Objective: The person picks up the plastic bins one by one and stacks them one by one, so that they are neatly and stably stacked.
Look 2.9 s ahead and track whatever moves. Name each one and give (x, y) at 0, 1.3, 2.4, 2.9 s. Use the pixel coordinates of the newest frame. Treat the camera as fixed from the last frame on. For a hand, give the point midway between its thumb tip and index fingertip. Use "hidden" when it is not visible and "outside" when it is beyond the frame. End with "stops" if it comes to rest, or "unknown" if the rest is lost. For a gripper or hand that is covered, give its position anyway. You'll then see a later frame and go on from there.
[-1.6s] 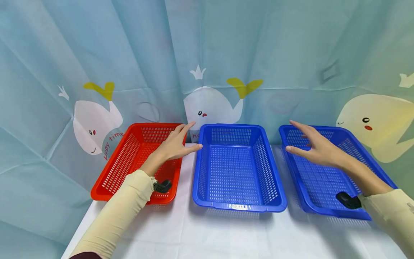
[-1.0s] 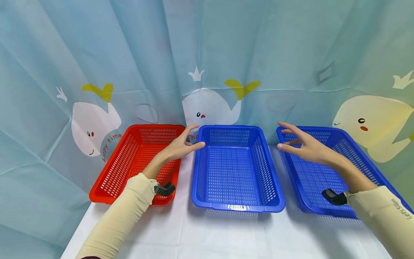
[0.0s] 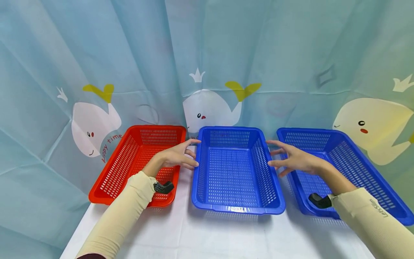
blue plastic basket: (234, 170) (234, 171) (236, 164) (235, 156)
left hand: (207, 154) (208, 157) (207, 148) (204, 139)
right hand: (276, 152) (275, 160) (282, 152) (283, 145)

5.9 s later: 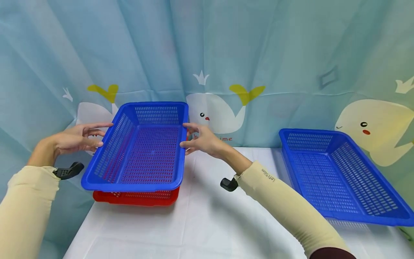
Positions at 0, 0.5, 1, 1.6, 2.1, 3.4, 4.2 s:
blue plastic basket: (144, 147) (142, 155) (143, 160) (146, 162) stops
left hand: (116, 135) (116, 145) (121, 149) (125, 151) (124, 152) (124, 147) (125, 151)
right hand: (189, 135) (186, 143) (187, 149) (188, 152) stops

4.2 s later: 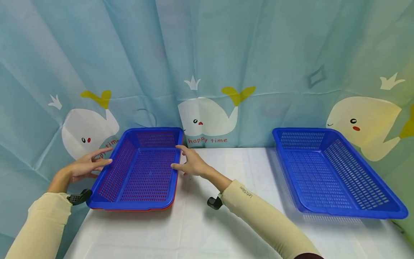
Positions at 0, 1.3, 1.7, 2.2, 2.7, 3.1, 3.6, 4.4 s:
blue plastic basket: (142, 168) (142, 169) (142, 170) (144, 171) (147, 173) (152, 173) (160, 174) (177, 172)
red plastic basket: (141, 171) (142, 172) (142, 173) (144, 174) (147, 176) (152, 176) (160, 177) (177, 175)
left hand: (119, 155) (121, 158) (120, 158) (122, 160) (125, 160) (130, 161) (138, 160) (154, 160)
right hand: (182, 156) (182, 158) (182, 159) (184, 161) (188, 162) (194, 163) (202, 163) (218, 161)

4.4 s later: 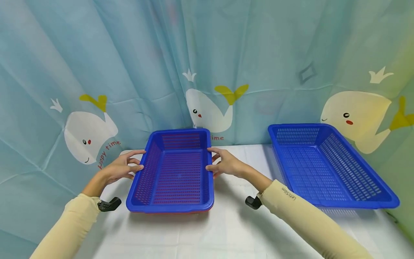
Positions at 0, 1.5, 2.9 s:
blue plastic basket: (175, 170) (216, 169) (219, 169)
red plastic basket: (175, 173) (216, 172) (219, 172)
left hand: (153, 160) (191, 157) (206, 142)
right hand: (215, 159) (255, 158) (292, 140)

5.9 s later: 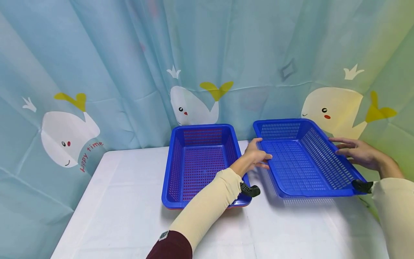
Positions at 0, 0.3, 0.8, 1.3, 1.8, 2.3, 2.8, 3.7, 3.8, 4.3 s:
blue plastic basket: (301, 158) (302, 158) (304, 158) (308, 155) (309, 152) (307, 148) (308, 148) (310, 147) stops
left hand: (276, 149) (276, 149) (276, 148) (277, 141) (276, 136) (270, 130) stops
right hand: (338, 145) (338, 146) (340, 148) (349, 147) (354, 144) (353, 138) stops

